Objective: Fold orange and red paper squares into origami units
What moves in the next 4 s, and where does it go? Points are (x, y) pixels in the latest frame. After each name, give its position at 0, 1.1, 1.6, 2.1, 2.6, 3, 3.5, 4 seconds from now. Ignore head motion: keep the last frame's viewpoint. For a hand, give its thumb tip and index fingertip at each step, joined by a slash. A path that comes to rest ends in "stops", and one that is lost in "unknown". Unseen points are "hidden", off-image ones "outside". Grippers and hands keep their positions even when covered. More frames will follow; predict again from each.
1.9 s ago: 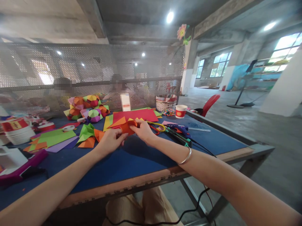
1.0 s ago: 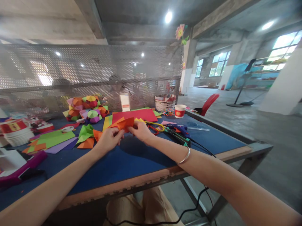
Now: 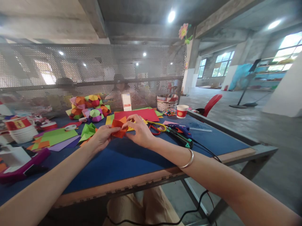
orange paper origami unit: (119, 129) (122, 130) (123, 131) (124, 131) (124, 131) stops

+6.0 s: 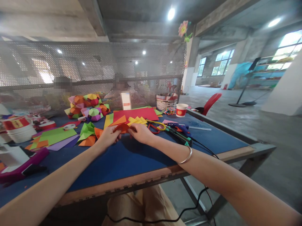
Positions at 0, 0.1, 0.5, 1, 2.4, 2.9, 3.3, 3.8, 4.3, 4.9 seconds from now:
orange paper origami unit: (123, 127) (122, 127) (116, 120) (103, 127) (100, 128) stops
orange paper square: (121, 120) (121, 120) (121, 120) (121, 120) (121, 120) (121, 120) (122, 120) (124, 121) (129, 121) (124, 123)

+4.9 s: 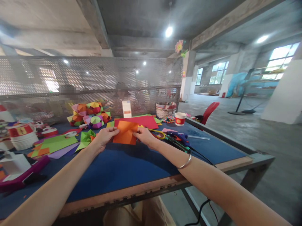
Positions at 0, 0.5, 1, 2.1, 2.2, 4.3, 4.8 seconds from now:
left hand: (122, 129)/(122, 130) (124, 131)/(124, 130) (129, 134)/(129, 137) (129, 131)/(132, 137) (129, 132)/(132, 137) (123, 130)/(124, 130) (124, 132)/(125, 132)
right hand: (127, 134)/(128, 132) (127, 135)/(128, 132) (133, 120)/(133, 116) unknown

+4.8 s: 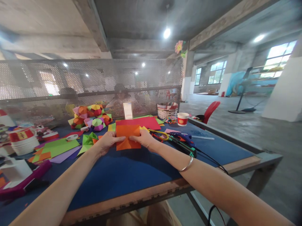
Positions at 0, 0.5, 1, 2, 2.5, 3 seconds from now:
left hand: (127, 134)/(128, 134) (126, 132)/(127, 133) (125, 133)/(126, 134) (127, 136)/(127, 137) (123, 130)/(123, 131) (127, 143)/(125, 147)
right hand: (126, 135)/(126, 135) (126, 135)/(126, 135) (132, 125)/(134, 121) (129, 138)/(127, 138) (135, 133)/(130, 136) (133, 141)/(131, 144)

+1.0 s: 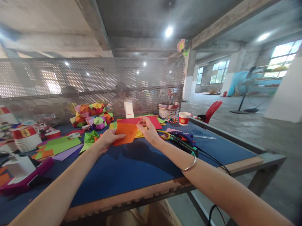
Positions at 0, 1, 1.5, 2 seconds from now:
orange paper square: (126, 133) (125, 133) (126, 132) (131, 139)
left hand: (127, 132)/(127, 133) (128, 134)/(128, 135) (124, 129)/(125, 130) (129, 141)/(126, 146)
right hand: (133, 124)/(135, 120) (130, 136)/(128, 137) (136, 132)/(131, 134) (135, 140)/(132, 142)

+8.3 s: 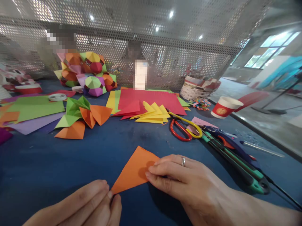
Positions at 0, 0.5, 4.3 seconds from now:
orange paper square: (137, 169) (140, 165) (143, 169)
right hand: (166, 185)/(142, 185) (167, 185)/(145, 182) (166, 163)/(157, 152)

